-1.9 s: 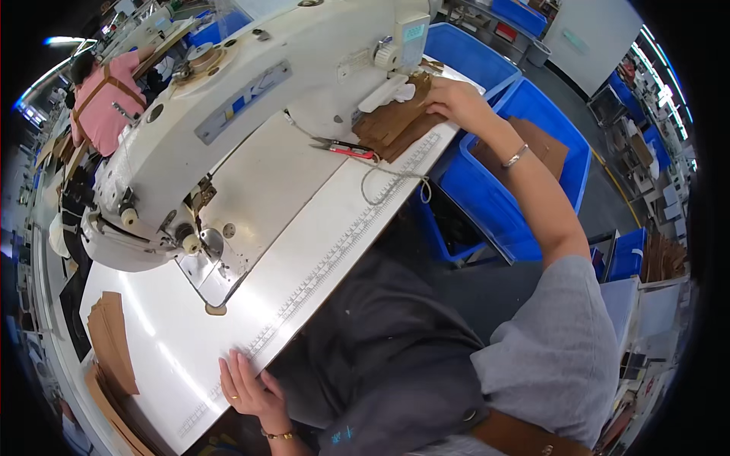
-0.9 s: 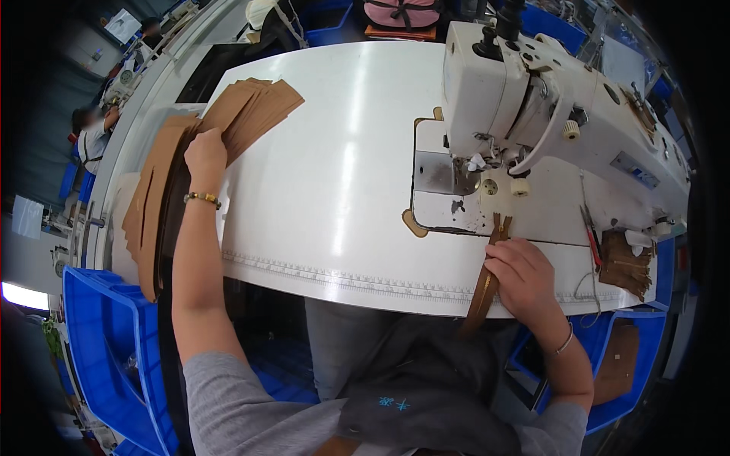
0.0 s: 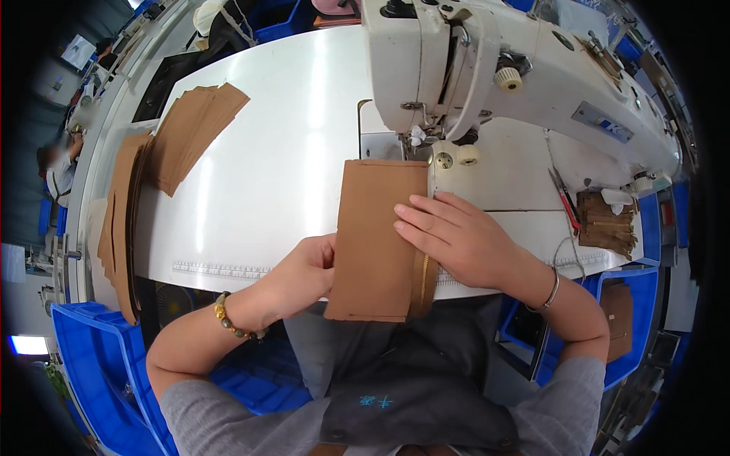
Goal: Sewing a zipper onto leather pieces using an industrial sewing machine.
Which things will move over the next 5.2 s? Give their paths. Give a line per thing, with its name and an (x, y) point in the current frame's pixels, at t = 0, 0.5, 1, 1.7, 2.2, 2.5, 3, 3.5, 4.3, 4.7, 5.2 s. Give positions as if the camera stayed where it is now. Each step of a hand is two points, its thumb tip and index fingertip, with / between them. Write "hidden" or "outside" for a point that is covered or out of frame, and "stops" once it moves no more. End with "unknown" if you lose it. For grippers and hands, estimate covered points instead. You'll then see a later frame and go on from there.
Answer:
brown zipper with gold teeth: (425, 264) (458, 268) (464, 265) hidden hidden hidden hidden (469, 250) (462, 237) (475, 249) (475, 249)
small brown rectangular piece: (380, 239) (414, 244) (417, 245) (447, 243) (458, 221) (468, 208) (476, 216) (433, 243) (437, 236) (436, 215) (438, 223)
left hand: (363, 270)/(377, 254) (347, 176)/(357, 164) (374, 160)/(381, 142) (419, 190)/(409, 185) (433, 191)/(425, 174) (442, 185)/(432, 172) (452, 203)/(430, 170) (416, 232)/(409, 182) (412, 216)/(403, 169) (389, 313)/(402, 298) (409, 223)/(408, 176)
right hand: (430, 247)/(407, 225) (439, 220)/(415, 201) (447, 213)/(415, 190) (449, 188)/(430, 162) (455, 180)/(441, 156) (461, 166)/(447, 145) (468, 158)/(451, 144) (444, 199)/(427, 182) (437, 185)/(429, 175) (436, 304)/(420, 287) (433, 320)/(421, 303)

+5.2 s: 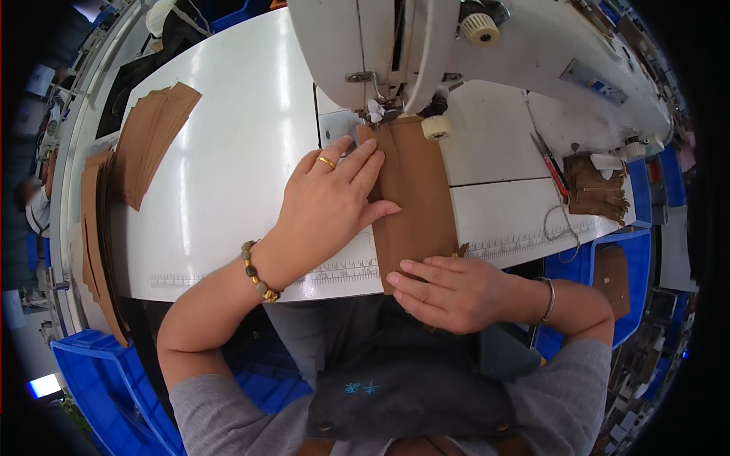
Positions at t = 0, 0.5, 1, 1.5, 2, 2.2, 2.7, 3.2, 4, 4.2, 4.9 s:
brown zipper with gold teeth: (462, 249) (404, 170) (402, 200) (400, 208) (395, 216) (394, 217) (389, 215) (391, 210) (383, 211) (384, 211) (390, 206)
left hand: (382, 205)/(375, 154) (384, 216)/(377, 160) (381, 224)/(373, 169) (374, 226)/(371, 157) (370, 231)/(371, 165) (368, 232)/(377, 165) (372, 224)/(371, 170) (360, 200)/(374, 164) (352, 198)/(375, 159) (353, 197)/(374, 161) (358, 191)/(374, 158)
right hand: (419, 307)/(404, 291) (415, 212)/(401, 190) (399, 192)/(387, 175) (397, 199)/(385, 185) (400, 206)/(392, 194) (400, 207)/(392, 195) (391, 200)/(387, 173) (403, 203)/(402, 176) (406, 226)/(393, 183) (407, 225)/(395, 184) (413, 220)/(397, 181)

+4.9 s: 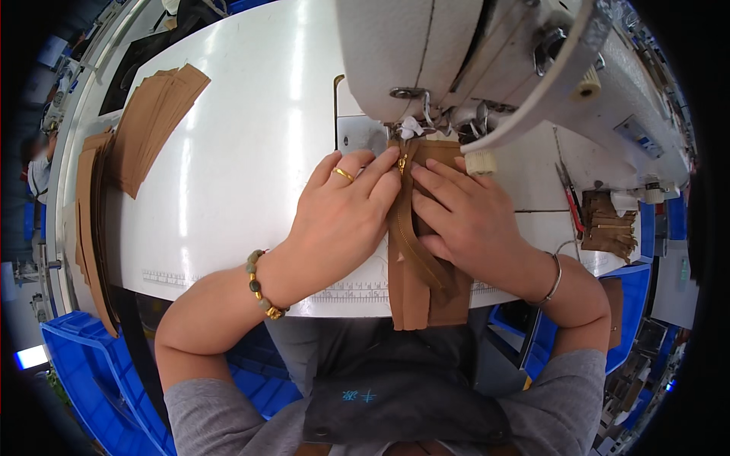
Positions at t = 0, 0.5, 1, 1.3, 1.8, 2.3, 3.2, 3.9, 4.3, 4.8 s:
brown zipper with gold teeth: (403, 222) (405, 211) (409, 209) (402, 224) (404, 223) (403, 226) (401, 225) (403, 224) (407, 224) (410, 215)
small brown rectangular piece: (428, 235) (432, 230) (433, 230) (438, 219) (439, 222) (438, 225) (434, 229) (434, 228) (435, 227) (440, 222)
left hand: (372, 204)/(394, 171) (379, 197)/(395, 163) (388, 200)/(398, 160) (394, 227)/(402, 192) (386, 273)/(407, 234) (380, 279)/(405, 238) (390, 311)/(401, 289) (395, 315)/(403, 301) (325, 308)/(323, 290) (98, 251)/(93, 248)
right hand: (425, 240)/(415, 198) (425, 228)/(422, 193) (416, 242)/(425, 206) (407, 325)/(408, 297) (412, 319)/(409, 309) (404, 341)/(415, 329) (400, 252)/(401, 174) (404, 266)/(398, 176) (408, 271)/(402, 182) (414, 261)/(409, 171)

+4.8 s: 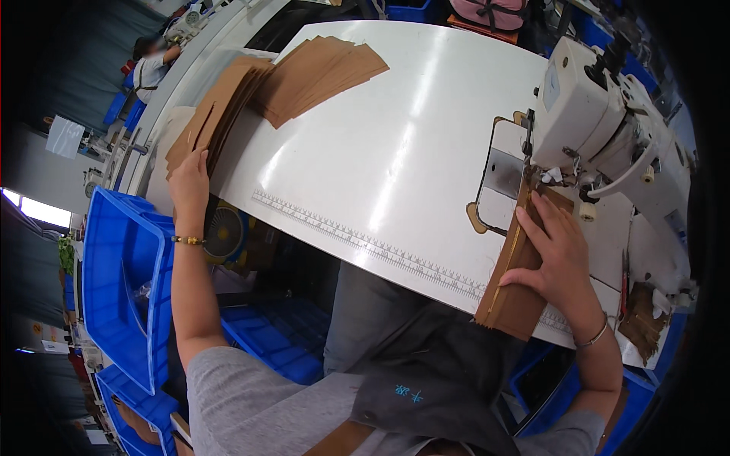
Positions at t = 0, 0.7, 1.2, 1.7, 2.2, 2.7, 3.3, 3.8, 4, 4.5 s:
brown zipper with gold teeth: (511, 245) (505, 250) (478, 315) (485, 299) (489, 297) (502, 257) (504, 252) stops
small brown rectangular piece: (530, 260) (523, 261) (527, 293) (528, 326) hidden hidden hidden hidden hidden hidden
large brown leather panel with slot: (208, 120) (363, 212) (496, 296) (473, 293) (473, 286) (470, 263) (478, 244) stops
left hand: (206, 155)/(200, 151) (344, 248)/(374, 184) (518, 298)/(557, 255) (500, 234)/(519, 198) (501, 226)/(521, 194) (506, 182)/(508, 158) (497, 225)/(515, 190) (496, 224)/(515, 197) (494, 223)/(516, 198) (502, 214)/(516, 200)
right hand: (499, 285)/(523, 211) (493, 283)/(518, 210) (509, 254)/(517, 217) (496, 273)/(517, 220) (505, 264)/(521, 220) (516, 260)/(518, 219) (513, 261)/(520, 214) (517, 255)/(517, 216) (517, 257)/(519, 216) (511, 263)/(518, 214)

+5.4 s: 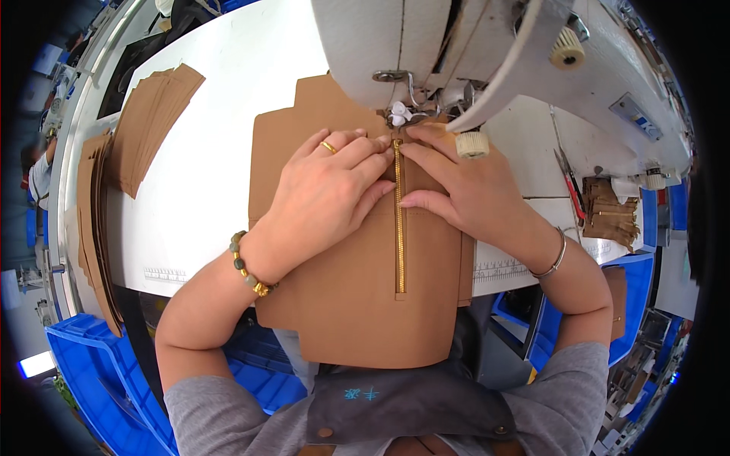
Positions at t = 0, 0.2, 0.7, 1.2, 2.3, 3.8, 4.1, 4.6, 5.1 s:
left hand: (381, 184)/(385, 156) (382, 187)/(387, 155) (383, 186)/(389, 150) (388, 181)/(390, 145) (390, 190)/(386, 144) (392, 201)/(398, 161) (392, 200)/(398, 160) (391, 225)/(385, 159) (395, 215)/(387, 149)
right hand: (408, 204)/(408, 150) (407, 205)/(406, 144) (407, 207)/(410, 150) (413, 200)/(410, 141) (412, 199)/(410, 145) (410, 183)/(403, 149) (410, 186)/(403, 144) (408, 211)/(406, 156) (409, 203)/(403, 143)

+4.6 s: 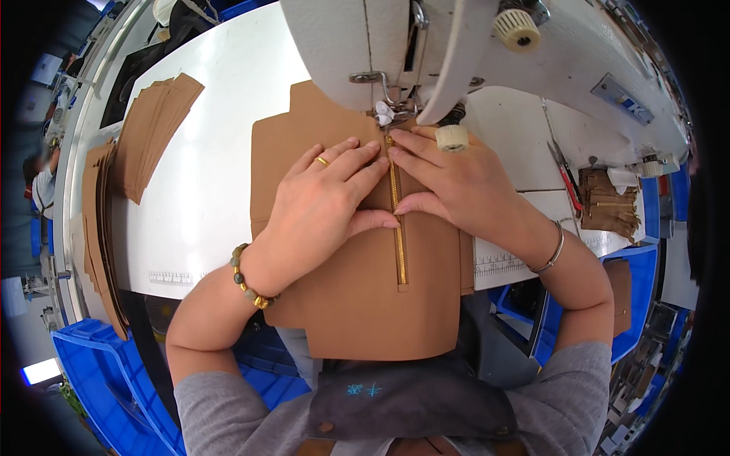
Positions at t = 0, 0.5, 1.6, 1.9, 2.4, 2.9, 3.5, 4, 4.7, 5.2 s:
brown zipper with gold teeth: (397, 209) (398, 201) (398, 195) stops
small brown rectangular piece: (467, 262) (467, 251) (467, 242) (468, 242) (466, 201) (463, 191) stops
large brown leather panel with slot: (356, 221) (355, 214) (356, 205) stops
left hand: (387, 223)/(379, 159) (390, 213)/(380, 149) (389, 198)/(379, 138) (386, 201)/(375, 141) (362, 288)/(377, 249) (359, 265)/(358, 247) (359, 277)/(370, 249) (364, 312)/(394, 274) (366, 309)/(395, 271) (375, 315)/(396, 273)
right hand: (403, 209)/(400, 155) (404, 201)/(396, 143) (399, 185)/(400, 138) (402, 168)/(414, 146) (474, 252)/(482, 247) (421, 287)/(411, 268) (423, 291)/(413, 271) (420, 300)/(409, 279) (426, 300)/(408, 282) (422, 301)/(407, 286)

